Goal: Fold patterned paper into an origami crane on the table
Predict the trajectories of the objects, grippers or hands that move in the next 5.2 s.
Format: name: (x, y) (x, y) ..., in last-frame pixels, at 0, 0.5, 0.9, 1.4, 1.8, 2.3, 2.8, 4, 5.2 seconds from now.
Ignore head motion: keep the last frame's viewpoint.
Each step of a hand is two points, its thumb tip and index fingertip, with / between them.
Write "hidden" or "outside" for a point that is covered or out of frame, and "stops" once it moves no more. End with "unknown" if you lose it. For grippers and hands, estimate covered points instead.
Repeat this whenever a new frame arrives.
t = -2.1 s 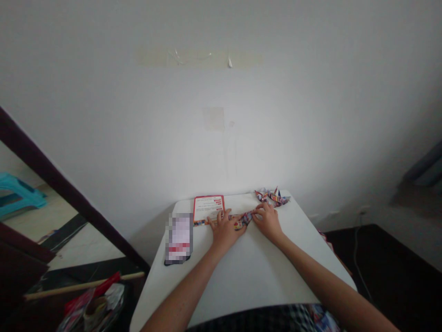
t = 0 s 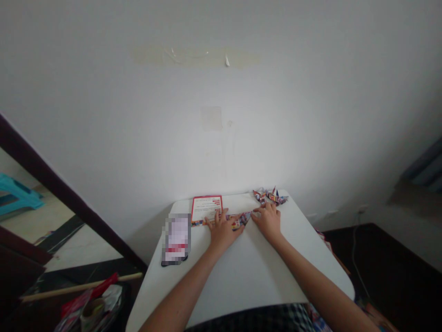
right hand: (253, 214)/(255, 212) (253, 213)/(253, 214) (252, 216)/(252, 214) (249, 220)/(252, 214) (249, 219)/(252, 214) (245, 224)/(252, 214) (245, 224)/(252, 213) (255, 212)/(255, 211) (257, 209)/(257, 210)

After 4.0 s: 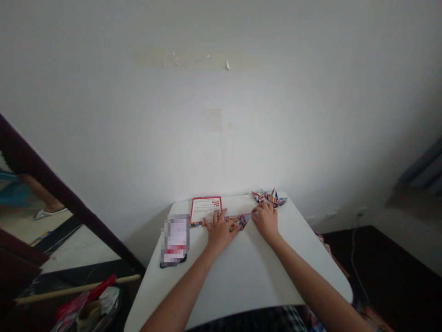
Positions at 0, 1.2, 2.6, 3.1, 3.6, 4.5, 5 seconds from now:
right hand: (254, 214)/(254, 213) (256, 211)/(256, 211) (251, 219)/(251, 213) (246, 227)/(248, 217) (249, 223)/(249, 217) (244, 230)/(249, 216) (246, 228)/(250, 215)

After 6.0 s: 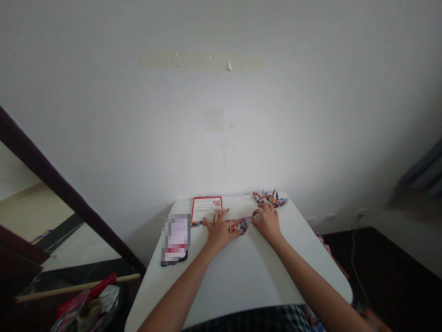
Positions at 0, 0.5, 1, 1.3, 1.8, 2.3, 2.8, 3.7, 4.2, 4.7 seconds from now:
left hand: (241, 233)/(240, 222) (241, 232)/(240, 221) (240, 233)/(237, 217) (235, 236)/(234, 220) (234, 226)/(232, 225) (229, 218)/(230, 219) (230, 223)/(230, 215) (234, 230)/(235, 225) stops
right hand: (253, 217)/(254, 215) (257, 213)/(255, 212) (251, 224)/(246, 219) (251, 224)/(247, 219) (249, 225)/(247, 219) (252, 220)/(248, 220) (251, 222)/(247, 219) (246, 224)/(245, 222) (248, 226)/(241, 225) (244, 237)/(241, 221)

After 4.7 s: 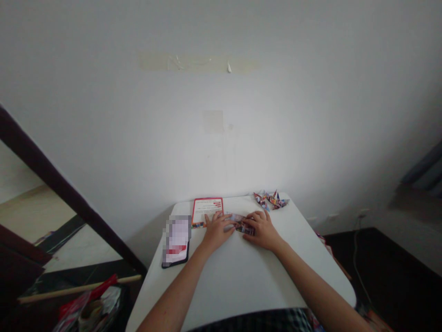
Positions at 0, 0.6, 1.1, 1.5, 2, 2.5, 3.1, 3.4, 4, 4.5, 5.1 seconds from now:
right hand: (244, 238)/(242, 222) (247, 228)/(245, 228) (251, 227)/(246, 224) (249, 222)/(250, 222) (246, 220)/(248, 221) (245, 219)/(248, 220) (246, 217)/(249, 218) (246, 217)/(249, 218) (246, 215)/(249, 216) (247, 214)/(248, 215) (248, 215)/(248, 212)

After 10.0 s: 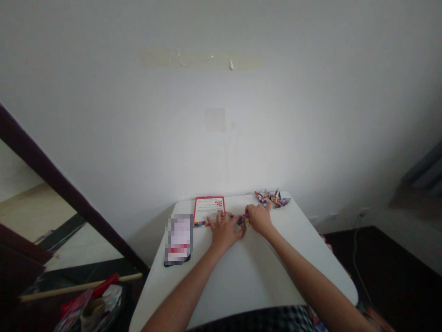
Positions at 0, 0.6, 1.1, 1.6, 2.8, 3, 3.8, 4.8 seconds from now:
right hand: (250, 212)/(248, 214) (250, 213)/(248, 213) (255, 219)/(251, 216) (258, 218)/(257, 215) (254, 218)/(257, 216) (253, 218)/(254, 213) (250, 223)/(252, 215) (251, 222)/(252, 216)

